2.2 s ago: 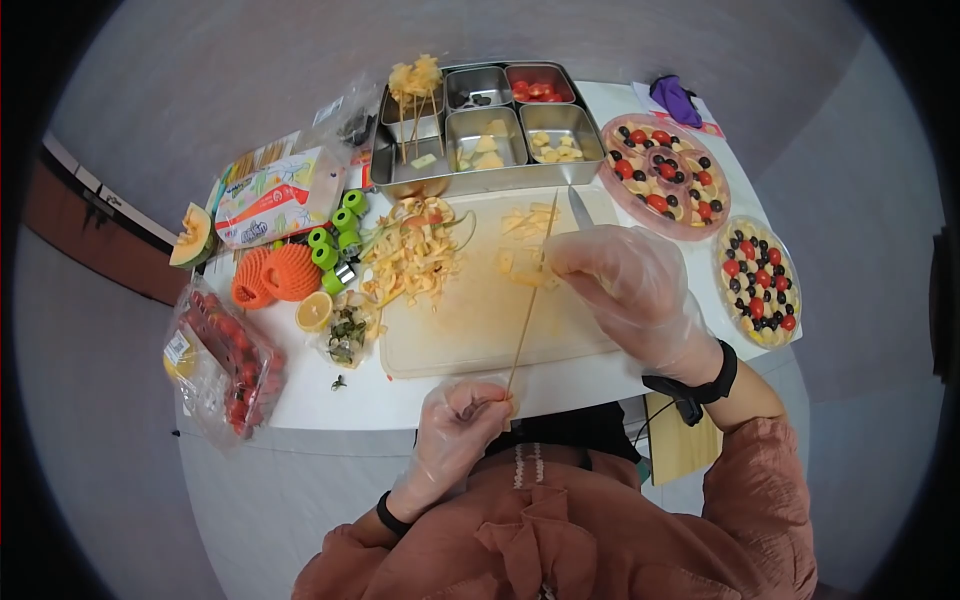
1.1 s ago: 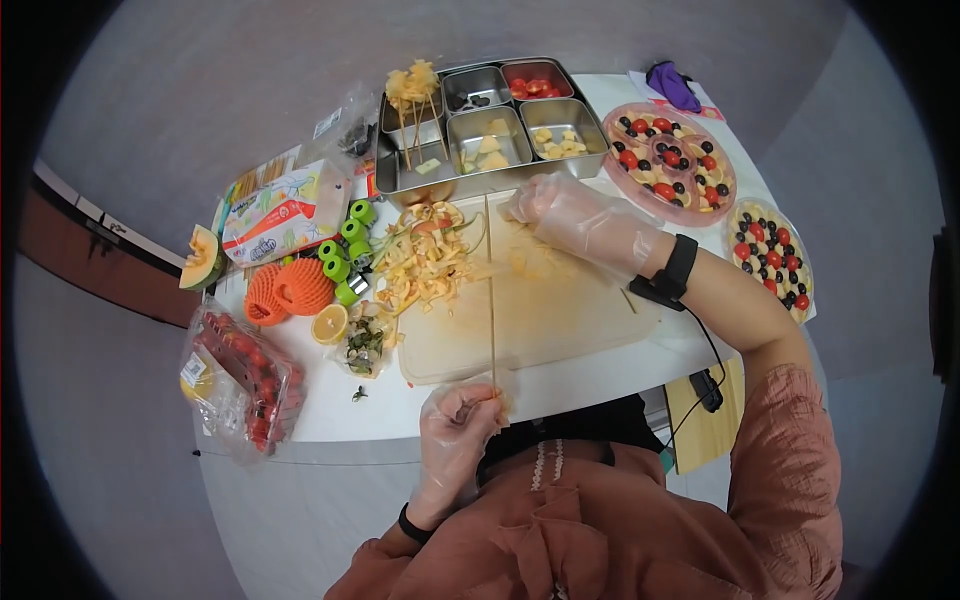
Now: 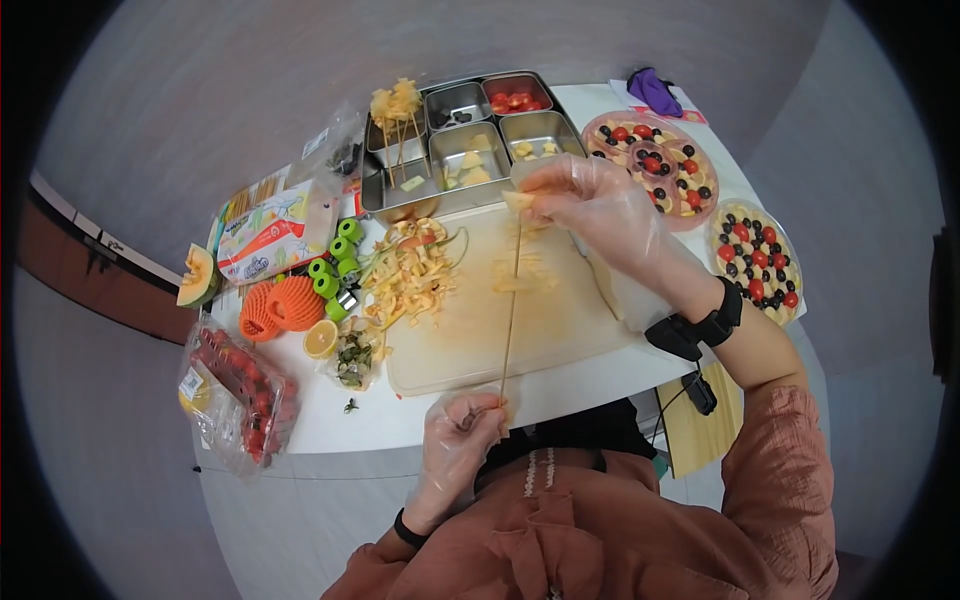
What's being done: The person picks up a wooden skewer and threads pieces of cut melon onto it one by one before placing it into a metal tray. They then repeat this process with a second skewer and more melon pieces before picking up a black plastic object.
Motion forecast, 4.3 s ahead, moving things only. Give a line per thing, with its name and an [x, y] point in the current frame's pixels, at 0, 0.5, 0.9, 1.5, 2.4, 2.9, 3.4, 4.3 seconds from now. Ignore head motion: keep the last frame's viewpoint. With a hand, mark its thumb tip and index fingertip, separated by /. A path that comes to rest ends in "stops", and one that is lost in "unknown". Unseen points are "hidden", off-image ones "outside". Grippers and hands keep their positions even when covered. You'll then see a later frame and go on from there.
wooden skewer: [513, 303] [517, 304] [519, 305] [517, 309] [499, 307] [487, 306] [488, 308] [511, 311]
cut melon piece: [513, 285] [517, 283] [519, 286] [517, 288] [497, 285] [482, 285] [484, 288] [510, 287]
cut melon piece: [518, 199] [527, 202] [531, 210] [527, 234] [502, 275] [489, 276] [490, 279] [516, 278]
cut melon piece: hidden hidden hidden hidden hidden hidden [517, 278] [541, 230]
right hand: [538, 207]/[523, 192] [545, 212]/[536, 195] [548, 216]/[549, 198] [552, 253]/[549, 241] [567, 258]/[546, 241] [543, 278]/[536, 271] [535, 279]/[536, 274] [558, 240]/[543, 230]

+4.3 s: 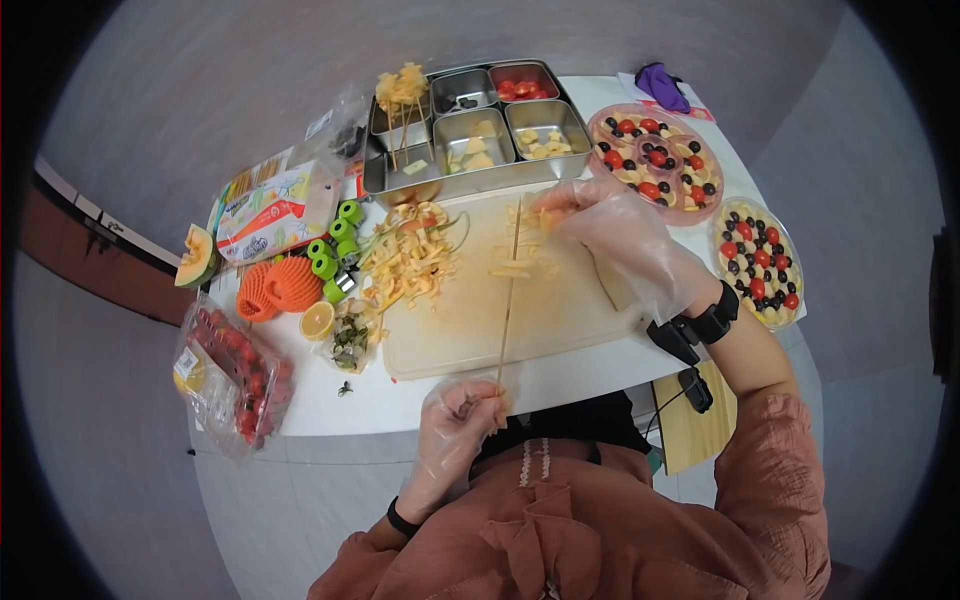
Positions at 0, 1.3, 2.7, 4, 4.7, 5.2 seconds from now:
wooden skewer: [510, 297] hidden [529, 302] [494, 295] [533, 299] [531, 300]
cut melon piece: [510, 273] hidden [529, 285] [491, 272] [531, 284] [530, 285]
cut melon piece: [516, 264] hidden [533, 277] [494, 265] [539, 277] [538, 278]
cut melon piece: [543, 216] [546, 204] [537, 267] [494, 256] [538, 270] [536, 269]
cut melon piece: hidden hidden hidden [549, 263] [562, 197] [559, 207]
right hand: [560, 227]/[545, 217] [563, 219]/[552, 201] [585, 287]/[566, 271] [568, 270]/[555, 262] [576, 207]/[572, 189] [575, 217]/[579, 204]

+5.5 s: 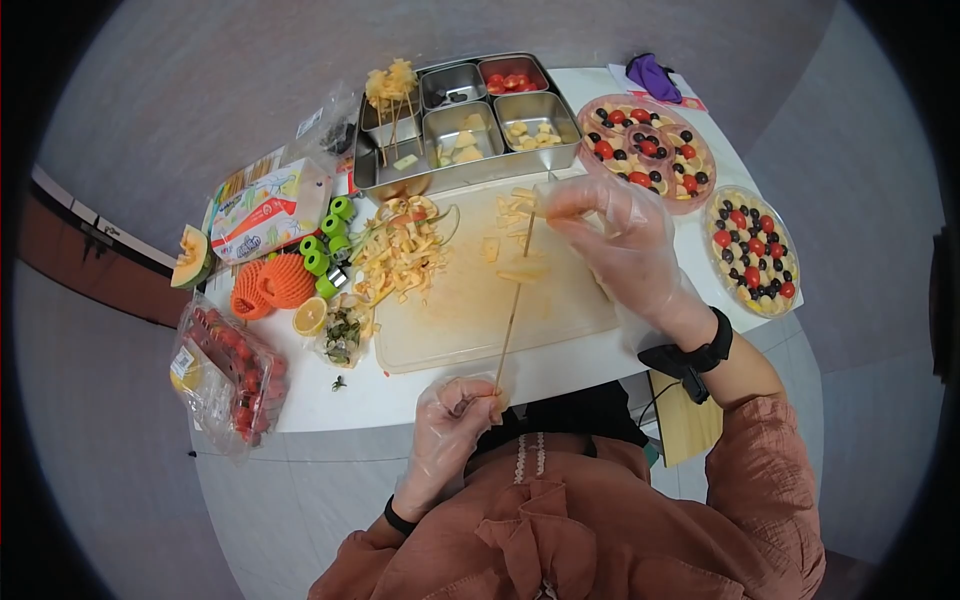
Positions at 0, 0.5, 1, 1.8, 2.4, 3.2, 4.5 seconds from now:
wooden skewer: [518, 292] [519, 293] [509, 292] [496, 284] [512, 290] [519, 296] [516, 298]
cut melon piece: [518, 277] [519, 278] [509, 271] [494, 264] [516, 270] [524, 277] [522, 278]
cut melon piece: [525, 270] [525, 271] [514, 264] [500, 257] [519, 264] [529, 269] [525, 271]
cut melon piece: [523, 262] [523, 263] [514, 256] [500, 250] [519, 258] [530, 263] [525, 263]
cut melon piece: [542, 210] [535, 241] [517, 247] [501, 242] [521, 252] stops
cut melon piece: hidden hidden hidden [541, 261] [551, 193] [547, 197] [535, 241]
right hand: [560, 220]/[562, 209] [573, 243]/[564, 241] [568, 233]/[562, 224] [555, 263]/[558, 261] [560, 201]/[559, 199] [558, 205]/[556, 197] [549, 243]/[552, 232]

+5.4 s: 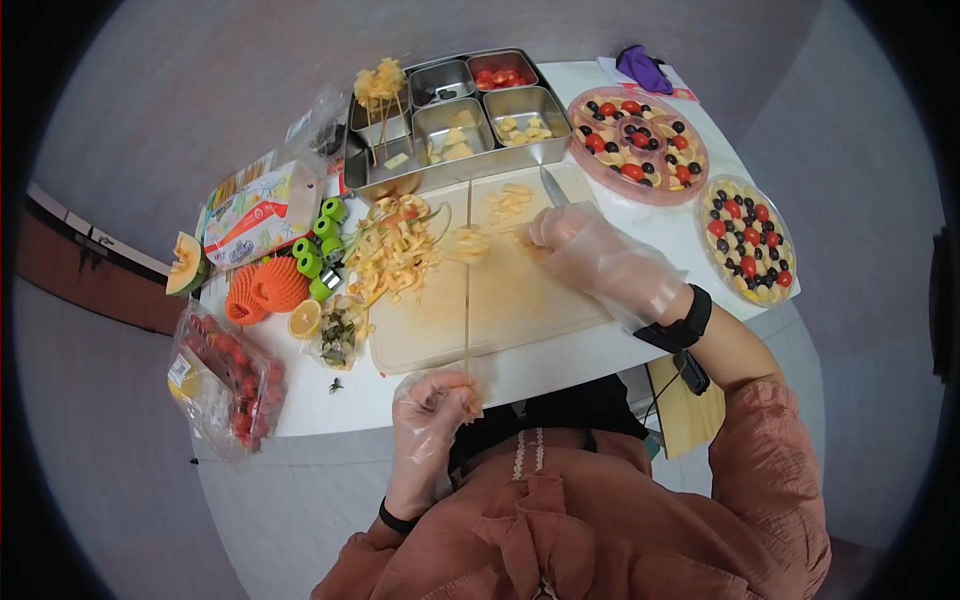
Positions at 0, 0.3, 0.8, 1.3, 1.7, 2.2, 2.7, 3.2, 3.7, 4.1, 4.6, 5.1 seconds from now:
wooden skewer: [468, 282] [465, 283] [470, 281] [474, 280] [473, 280] [471, 281] [455, 284] [443, 284] [454, 283] [471, 283] [507, 285] [506, 286]
cut melon piece: [465, 256] [463, 258] [468, 258] [472, 257] [472, 257] [468, 256] [454, 254] [437, 256] [450, 257] [473, 262] [505, 271] [506, 270]
cut melon piece: [530, 240] [530, 240] [525, 240] [536, 222] [539, 223] [516, 235] [500, 225] [500, 235] [507, 242] [525, 193] [525, 185] [518, 187]
right hand: [545, 242]/[540, 240] [535, 245]/[536, 241] [535, 244]/[539, 239] [548, 223]/[544, 229] [547, 228]/[542, 226] [536, 250]/[517, 238] [525, 226]/[511, 219] [511, 239]/[510, 237] [522, 241]/[523, 242] [533, 206]/[530, 197] [535, 188]/[543, 176] [542, 192]/[546, 180]

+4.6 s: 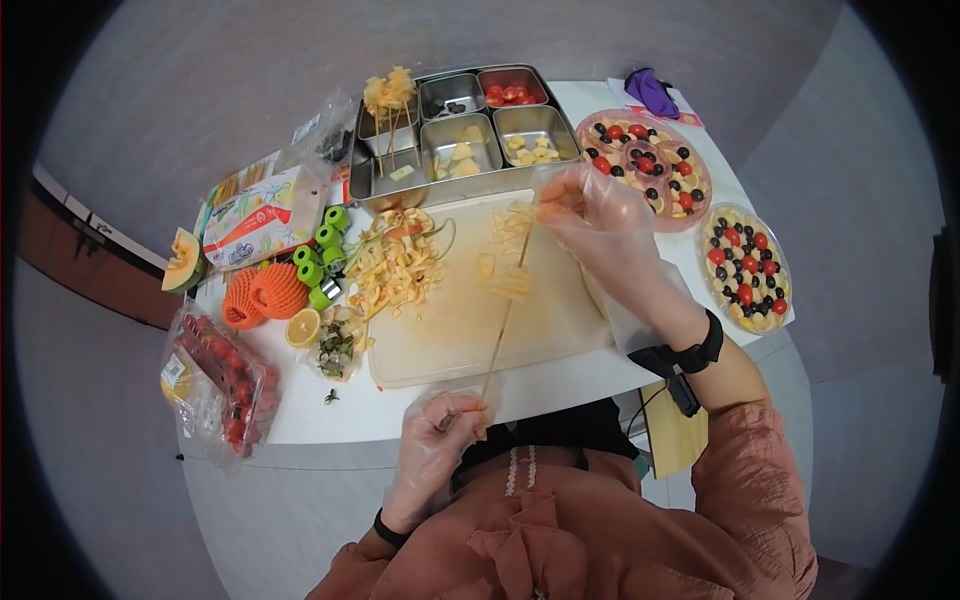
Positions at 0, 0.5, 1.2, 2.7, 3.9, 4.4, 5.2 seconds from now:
wooden skewer: [510, 306] [509, 307] [508, 309] [450, 303] [494, 306] stops
cut melon piece: [509, 292] [509, 292] [510, 291] [448, 278] [494, 285] stops
cut melon piece: hidden hidden hidden [479, 254] [519, 201] [513, 208] [512, 225]
right hand: [546, 214]/[554, 202] [553, 218]/[559, 208] [556, 227]/[559, 219] [508, 270]/[506, 266] [540, 200]/[527, 190] [535, 213]/[523, 201] [531, 241]/[522, 220]

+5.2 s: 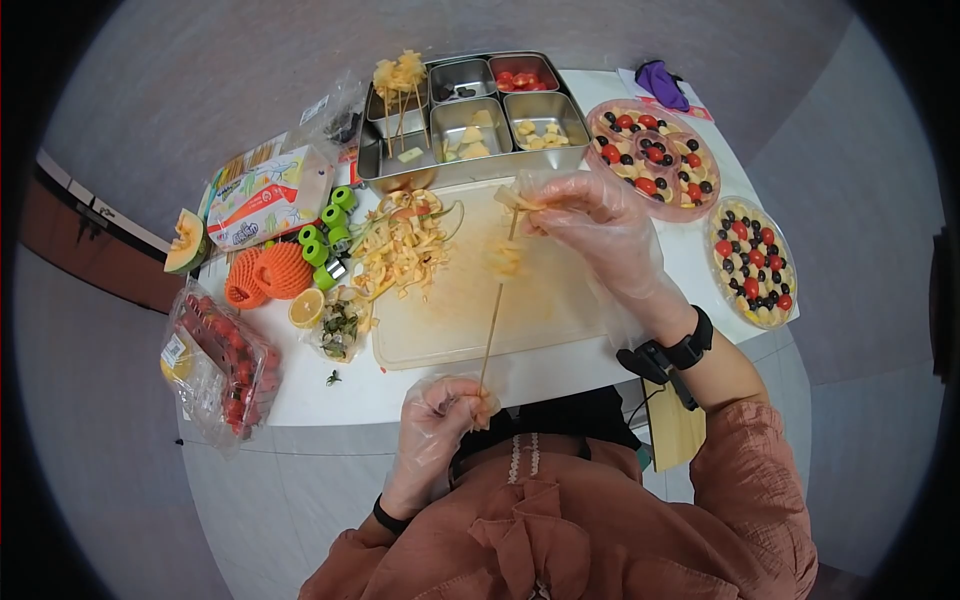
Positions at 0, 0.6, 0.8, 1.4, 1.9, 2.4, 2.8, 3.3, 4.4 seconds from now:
wooden skewer: [499, 291] [501, 294] [499, 293] [444, 281] [442, 281] [479, 286] [505, 291] stops
cut melon piece: [504, 271] [510, 273] [507, 272] [446, 261] [447, 259] [484, 265] [513, 275] stops
cut melon piece: [523, 204] [518, 227] [517, 232] [447, 221] [446, 218] [489, 236] [520, 247] stops
cut melon piece: hidden hidden hidden [493, 239] [479, 242] [513, 193] [532, 185] [535, 191] [535, 209]
left hand: [476, 400]/[482, 394] [473, 403]/[481, 395] [472, 401]/[480, 393] [448, 391]/[453, 384] [446, 389]/[450, 383] [461, 393]/[465, 389] [476, 399]/[483, 392] stops
right hand: [543, 221]/[534, 200] [540, 246]/[534, 230] [547, 239]/[539, 224] [510, 249]/[510, 244] [508, 249]/[515, 246] [526, 199]/[516, 185] [544, 197]/[540, 177] [549, 207]/[545, 185] [550, 224]/[551, 207]

